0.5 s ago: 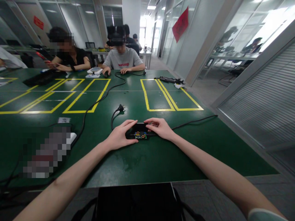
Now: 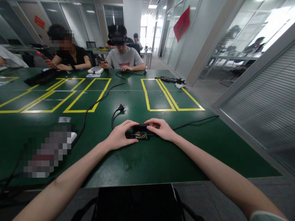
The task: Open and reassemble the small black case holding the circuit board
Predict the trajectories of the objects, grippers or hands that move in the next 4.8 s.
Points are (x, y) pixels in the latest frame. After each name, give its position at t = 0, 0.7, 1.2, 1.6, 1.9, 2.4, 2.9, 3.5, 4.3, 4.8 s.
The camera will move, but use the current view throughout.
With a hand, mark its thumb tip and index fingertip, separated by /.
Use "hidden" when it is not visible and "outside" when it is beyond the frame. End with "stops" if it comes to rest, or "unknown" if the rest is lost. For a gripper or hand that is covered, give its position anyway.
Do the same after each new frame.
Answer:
black case lid: (140, 128) (141, 132) (141, 132) (142, 132) (140, 129) (143, 129) (140, 129) (142, 130) (143, 134) (178, 99)
black case base: (141, 138) (141, 136) (141, 136) (143, 136) (141, 134) (143, 133) (140, 133) (142, 135) (143, 138) (177, 101)
left hand: (137, 140)/(139, 126) (138, 137)/(135, 133) (139, 137)/(139, 132) (140, 137)/(143, 130) (138, 131)/(142, 127) (137, 132)/(142, 127) (139, 133)/(139, 130) (136, 135)/(142, 127) (141, 138)/(142, 129) (136, 133)/(139, 131)
right hand: (146, 128)/(143, 125) (146, 136)/(143, 132) (143, 138)/(142, 135) (143, 137)/(141, 133) (143, 137)/(140, 136) (143, 134)/(141, 128) (141, 132)/(140, 130) (142, 129)/(143, 127) (143, 140)/(145, 134) (177, 98)/(182, 101)

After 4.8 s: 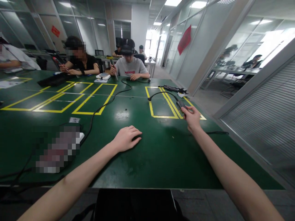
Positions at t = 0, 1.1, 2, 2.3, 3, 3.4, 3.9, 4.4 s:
black case lid: (181, 107) (199, 116) (197, 117) (199, 118) (164, 122) (146, 134) (147, 132) (145, 131)
black case base: (180, 109) (197, 118) (193, 118) (194, 120) (161, 128) (147, 151) stops
circuit board with power cord: hidden hidden (197, 117) (200, 119) (166, 124) (146, 142) (147, 141) (145, 140)
left hand: (140, 138)/(142, 135) (140, 138)/(142, 135) (140, 138)/(142, 136) (140, 138)/(142, 137) (140, 138)/(143, 134) (145, 150)/(146, 138) (143, 153)/(145, 138) (142, 147)/(145, 138)
right hand: (180, 106)/(185, 109) (197, 116)/(200, 116) (193, 118)/(196, 117) (197, 117)/(200, 118) (163, 126)/(164, 122) (145, 148)/(143, 141) (145, 147)/(144, 137) (144, 142)/(142, 138)

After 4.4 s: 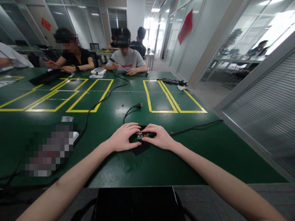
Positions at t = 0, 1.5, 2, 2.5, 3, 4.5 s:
black case base: (141, 149) (141, 149) (141, 149) (139, 142) (140, 140) (138, 140)
left hand: (140, 144)/(142, 134) (131, 133)/(131, 135) (131, 140)/(131, 143) (131, 139)/(132, 140) (132, 136)/(130, 139) (132, 128)/(133, 126)
right hand: (141, 139)/(140, 134) (145, 136)/(146, 137) (145, 142)/(145, 140) (146, 139)/(144, 139) (147, 141)/(148, 140) (144, 130)/(143, 126)

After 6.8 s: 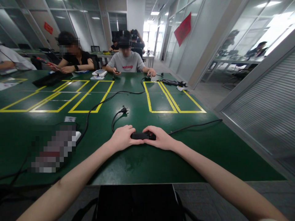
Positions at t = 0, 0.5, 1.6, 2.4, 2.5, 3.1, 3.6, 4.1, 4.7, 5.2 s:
black case lid: (140, 135) (140, 137) (144, 135) (145, 137) (146, 133) (195, 102) (191, 110) (194, 110) (192, 111) (188, 110)
black case base: (140, 139) (140, 141) (144, 139) (145, 140) (146, 136) (194, 105) (189, 111) (190, 113) (187, 114) (179, 113)
left hand: (143, 140)/(133, 138) (144, 146)/(132, 141) (140, 139)/(143, 129) (145, 141)/(144, 134) (143, 136)/(144, 128) (136, 131)/(139, 126) (137, 133)/(140, 122) (136, 132)/(141, 126) (137, 133)/(141, 128) (137, 133)/(140, 131)
right hand: (143, 141)/(143, 136) (143, 143)/(144, 140) (144, 142)/(142, 134) (147, 142)/(147, 137) (148, 137)/(148, 133) (192, 104)/(197, 106) (187, 111)/(192, 109) (195, 105)/(197, 105) (185, 113)/(188, 109) (181, 115)/(184, 112)

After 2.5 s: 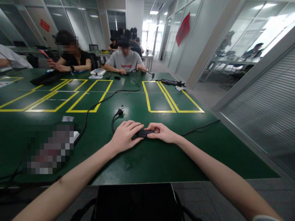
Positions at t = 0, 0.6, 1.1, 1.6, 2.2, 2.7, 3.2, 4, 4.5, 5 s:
black case lid: (145, 133) (193, 102) (189, 109) (192, 110) (190, 111) (186, 110) (144, 130) (138, 126) stops
black case base: (145, 136) (192, 104) (187, 111) (188, 113) (185, 114) (177, 113) (142, 147) (142, 147) (142, 147) (140, 144)
circuit board with power cord: hidden hidden hidden (187, 111) (189, 112) (186, 113) (148, 136) (149, 135) (140, 135) (138, 134)
left hand: (142, 136)/(143, 127) (135, 131)/(137, 125) (135, 133)/(139, 122) (135, 132)/(139, 126) (135, 133)/(139, 128) (136, 133)/(139, 131) (143, 148)/(143, 137) (140, 143)/(138, 128) (140, 141)/(139, 127) (138, 139)/(138, 129)
right hand: (147, 137)/(147, 133) (190, 103)/(195, 105) (185, 110)/(190, 109) (193, 105)/(196, 105) (183, 113)/(186, 109) (180, 115)/(182, 112) (150, 139)/(145, 133) (154, 135)/(161, 136) (147, 135)/(152, 137) (144, 135)/(150, 135)

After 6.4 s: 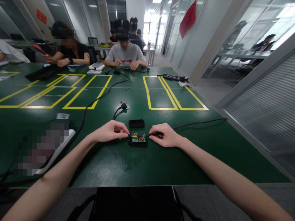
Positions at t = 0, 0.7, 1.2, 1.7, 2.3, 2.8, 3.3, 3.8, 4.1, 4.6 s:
black case lid: (136, 123) (136, 123) (136, 123) (136, 123) (136, 123) (136, 123) (138, 124) (138, 126) (138, 127) (139, 129)
left hand: (130, 137)/(128, 137) (130, 140)/(128, 140) (130, 140)/(128, 140) (130, 141)/(127, 142) (130, 134)/(127, 136) (130, 134)/(125, 137) (129, 127)/(129, 127) (130, 126)/(130, 126) (130, 127)/(129, 127) (131, 130)/(129, 130)
right hand: (149, 137)/(151, 138) (149, 139)/(151, 140) (149, 139)/(151, 141) (149, 141)/(151, 143) (148, 137)/(149, 137) (147, 136)/(149, 138) (147, 127)/(145, 127) (146, 128)/(146, 131) (146, 128)/(147, 131) (146, 130)/(150, 132)

